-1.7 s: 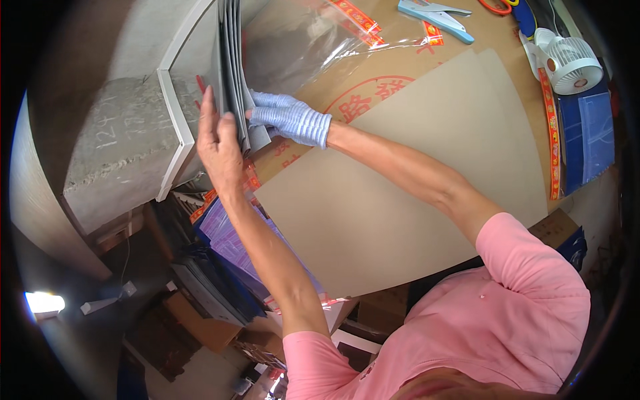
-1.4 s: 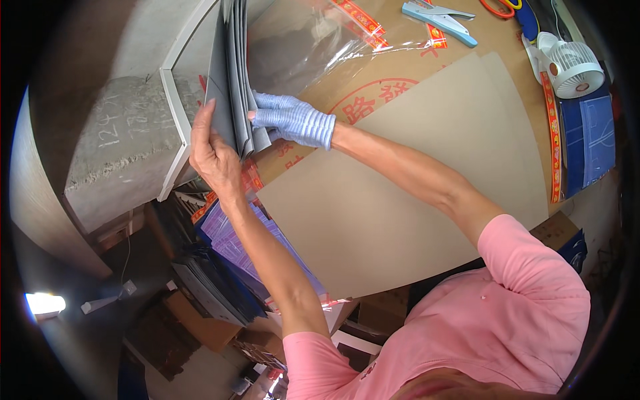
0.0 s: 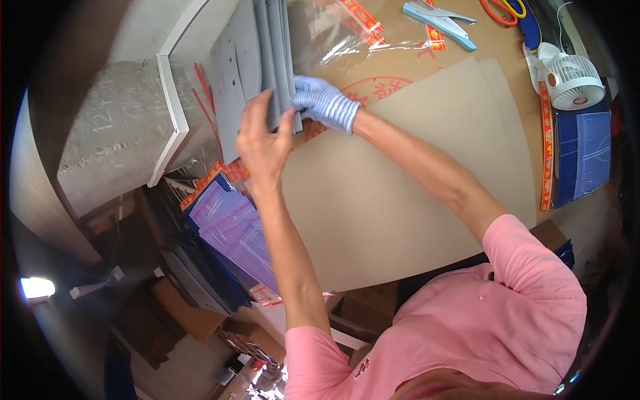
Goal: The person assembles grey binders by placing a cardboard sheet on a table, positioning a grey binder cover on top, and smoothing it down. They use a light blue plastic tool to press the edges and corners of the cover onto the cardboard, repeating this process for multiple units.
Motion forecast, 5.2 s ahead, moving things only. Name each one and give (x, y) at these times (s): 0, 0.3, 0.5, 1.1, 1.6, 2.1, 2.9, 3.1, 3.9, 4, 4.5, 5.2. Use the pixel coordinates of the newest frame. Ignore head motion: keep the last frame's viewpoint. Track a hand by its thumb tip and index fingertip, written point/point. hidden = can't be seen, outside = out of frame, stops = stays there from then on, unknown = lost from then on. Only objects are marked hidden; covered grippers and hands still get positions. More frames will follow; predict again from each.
stack of folded grey paper shirt covers: (253, 65) (261, 87) (274, 113) stops
cardboard sheet with grey shirt print: (400, 180) (400, 180) (400, 180) (388, 183) (380, 183) (381, 188) (390, 197) (418, 189) (412, 172) (413, 172) (386, 217) (392, 208)
left hand: (290, 110)/(268, 91) (333, 105)/(299, 77) (285, 167)/(248, 158) (305, 248)/(281, 249) (307, 250)/(297, 249) (290, 262)/(285, 259) (285, 248)/(276, 214) (379, 226)/(333, 200) (390, 193)/(360, 176) (381, 192)/(354, 177) (285, 229)/(284, 202) (296, 239)/(299, 209)
right hand: (289, 100)/(279, 94) (310, 73)/(311, 73) (380, 80)/(371, 62) (456, 217)/(461, 194) (456, 212)/(460, 190) (431, 214)/(428, 192) (390, 219)/(384, 197) (391, 219)/(385, 197) (394, 214)/(390, 190) (395, 214)/(389, 192) (390, 223)/(385, 199) (388, 221)/(382, 202)

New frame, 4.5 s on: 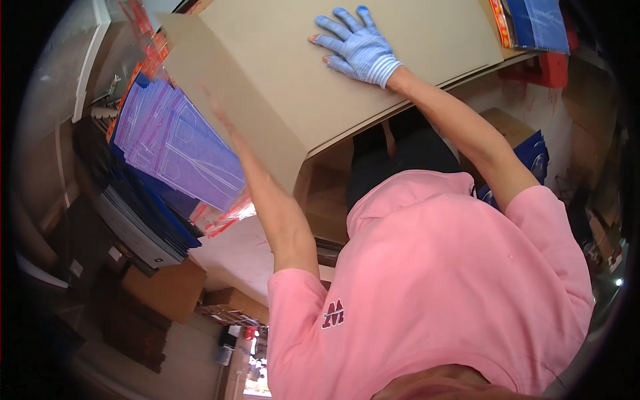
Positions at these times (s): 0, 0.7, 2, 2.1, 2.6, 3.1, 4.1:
cardboard sheet with grey shirt print: (325, 65) (333, 49) (345, 28) (340, 25) (334, 22) (323, 20) (330, 37)
left hand: (201, 82)/(201, 61) (215, 89)/(219, 65) (325, 67)/(281, 71) (315, 67)/(274, 72) (324, 64)/(285, 70) (329, 67)/(286, 71) (342, 129)/(322, 124)
right hand: (330, 59)/(317, 34) (326, 58)/(314, 38) (259, 23)/(242, 7) (260, 22)/(242, 7) (271, 67)/(233, 22) (234, 33)/outside (278, 88)/(246, 55)

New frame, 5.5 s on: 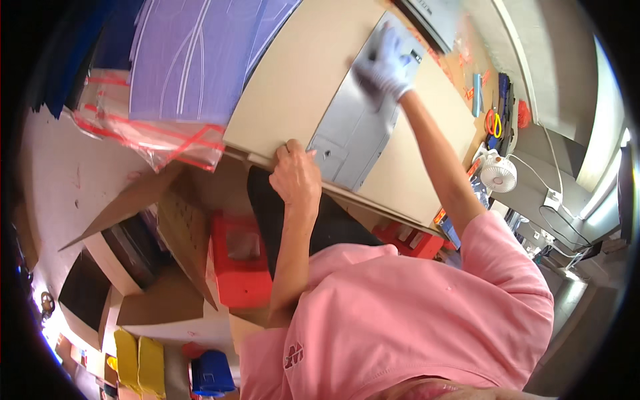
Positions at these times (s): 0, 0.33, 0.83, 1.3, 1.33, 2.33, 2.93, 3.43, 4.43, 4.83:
cardboard sheet with grey shirt print: (395, 125) (399, 121) (393, 131) (398, 131) (399, 133) (398, 140) (398, 142) (388, 142) (403, 141) (402, 128)
left hand: (313, 147)/(297, 152) (322, 140)/(307, 144) (316, 156)/(297, 161) (284, 107)/(264, 102) (301, 92)/(279, 76) (363, 81)/(361, 40) (359, 159)/(373, 110) (310, 147)/(306, 78) (344, 143)/(349, 111) (339, 128)/(347, 99)
right hand: (349, 65)/(386, 26) (355, 47)/(389, 17) (361, 39)/(372, 18) (327, 200)/(317, 185) (333, 203)/(324, 191) (382, 193)/(389, 180) (383, 189)/(388, 177) (380, 187)/(386, 175) (426, 181)/(439, 173) (424, 171)/(442, 170)

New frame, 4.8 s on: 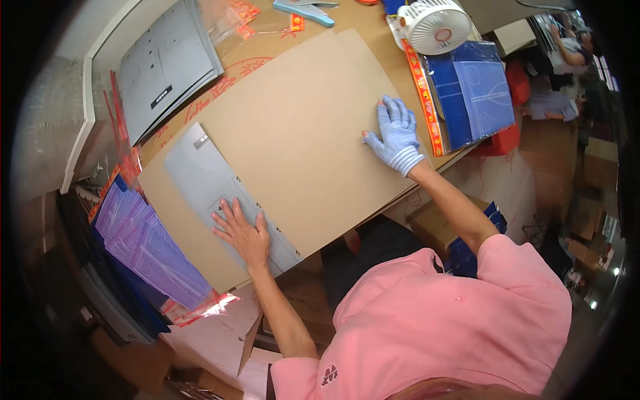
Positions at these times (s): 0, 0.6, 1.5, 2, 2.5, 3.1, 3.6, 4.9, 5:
cardboard sheet with grey shirt print: (290, 150) (284, 173) (257, 193) (252, 192) (253, 184) (258, 190) (266, 199) (279, 196) (281, 198)
left hand: (259, 213)/(235, 200) (270, 209)/(236, 184) (271, 205)/(241, 181) (265, 203)/(246, 182) (269, 206)/(249, 185) (264, 204)/(248, 184) (264, 199)/(248, 182) (244, 203)/(233, 186) (243, 201)/(232, 184)
right hand: (366, 134)/(383, 104) (370, 109)/(357, 88) (266, 184)/(255, 136) (260, 184)/(250, 149) (258, 154)/(249, 129) (257, 156)/(248, 134) (301, 193)/(288, 172) (340, 151)/(331, 132) (340, 148)/(330, 131)

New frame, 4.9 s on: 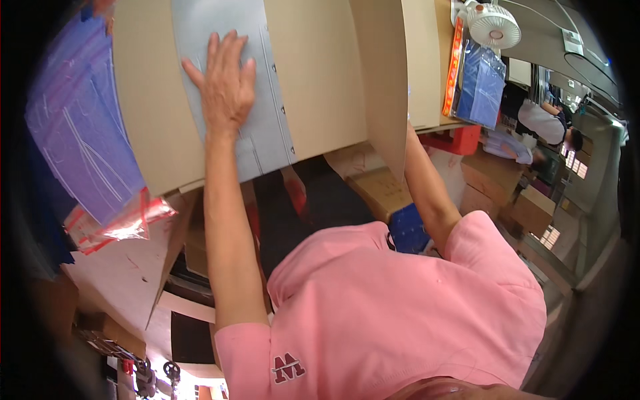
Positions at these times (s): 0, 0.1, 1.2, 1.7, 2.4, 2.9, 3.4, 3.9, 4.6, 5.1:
cardboard sheet with grey shirt print: (295, 75) (295, 79) (272, 49) (269, 49) (271, 55) (276, 54) (273, 53) (273, 56) (273, 56) (266, 71)
left hand: (252, 62)/(244, 39) (253, 59)/(245, 37) (276, 83)/(272, 46) (277, 90)/(270, 55) (276, 87)/(270, 52) unknown
right hand: (387, 61)/(378, 43) (386, 59)/(377, 42) (302, 36)/(305, 6) outside (300, 10)/outside (316, 27)/outside (333, 1)/outside outside (369, 140)/(364, 105) (248, 36)/(230, 15)

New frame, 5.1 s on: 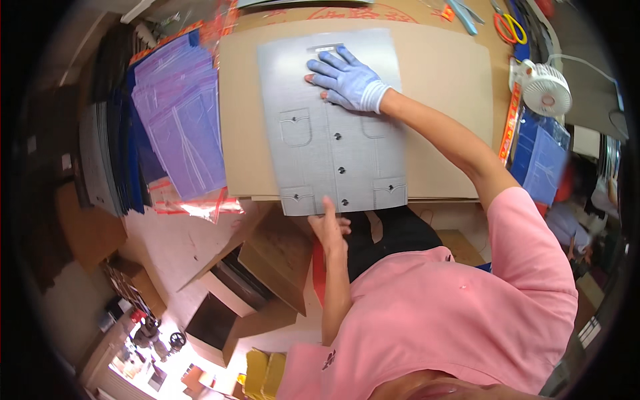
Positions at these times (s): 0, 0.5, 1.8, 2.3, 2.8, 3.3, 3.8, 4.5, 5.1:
cardboard sheet with grey shirt print: (335, 125) (329, 124) (332, 114) (330, 117) (335, 120) (342, 122) (339, 118) (340, 122) (348, 119)
light blue plier stapler: (462, 14) (462, 14) (462, 14) (460, 7) (434, 214) (381, 222) (380, 220) (375, 207) (356, 204)
left hand: (326, 198)/(327, 205) (338, 185)/(337, 189) (335, 196)/(329, 193) (334, 202)/(331, 199) (337, 196)/(337, 195) (342, 186)/(341, 185) (344, 184)/(333, 170) (344, 187)/(338, 178) (339, 186)/(341, 182)
right hand: (322, 94)/(309, 74) (315, 49)/(303, 34) (452, 82)/(453, 66) (457, 16)/(468, 16) (431, 238)/(412, 211) (367, 236)/(381, 217) (365, 235)/(378, 221) (362, 213)/(367, 214) (344, 215)/(350, 213)

